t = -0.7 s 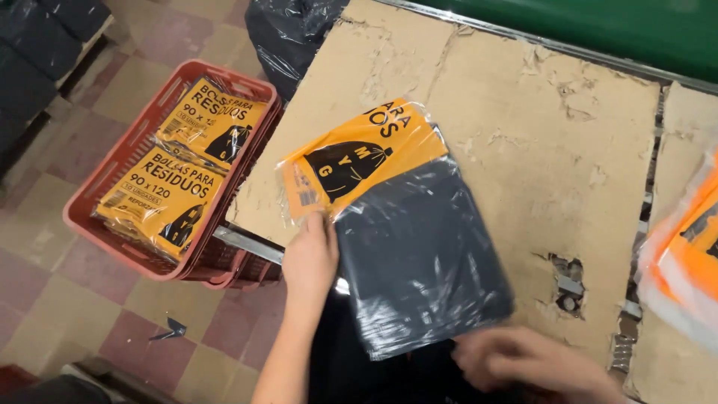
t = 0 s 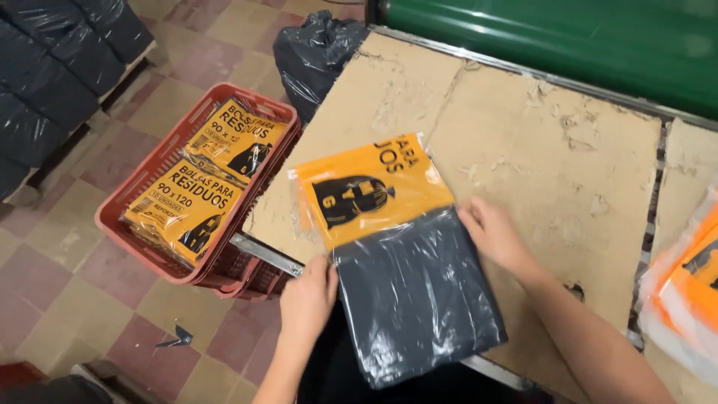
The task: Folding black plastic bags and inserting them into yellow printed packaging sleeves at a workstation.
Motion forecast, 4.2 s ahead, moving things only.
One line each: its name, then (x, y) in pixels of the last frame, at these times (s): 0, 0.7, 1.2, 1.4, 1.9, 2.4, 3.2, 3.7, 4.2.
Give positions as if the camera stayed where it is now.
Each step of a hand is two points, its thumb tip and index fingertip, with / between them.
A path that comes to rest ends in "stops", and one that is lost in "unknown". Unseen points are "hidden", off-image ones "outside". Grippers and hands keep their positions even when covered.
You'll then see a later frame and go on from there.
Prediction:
yellow printed packaging sleeve: (370, 191) (413, 266) (423, 242) (427, 209) (404, 200) (378, 220) (384, 208) (388, 226) (345, 287)
folded stack of black plastic bags: (417, 297) (431, 365) (434, 323) (439, 255) (368, 198) hidden hidden hidden hidden
left hand: (336, 270)/(328, 271) (355, 360)/(352, 372) (361, 307)/(369, 313) (342, 259)/(348, 278) (260, 120)/(289, 123) (317, 299)/(315, 306) (388, 173)/(372, 139) (375, 264)/(340, 225) (316, 337)/(321, 316)
right hand: (461, 212)/(463, 217) (511, 342)/(516, 346) (523, 298)/(527, 312) (555, 235)/(553, 248) (627, 156)/(604, 178) (497, 275)/(501, 288) (364, 178)/(377, 149) (403, 253)/(410, 206) (374, 321)/(360, 284)

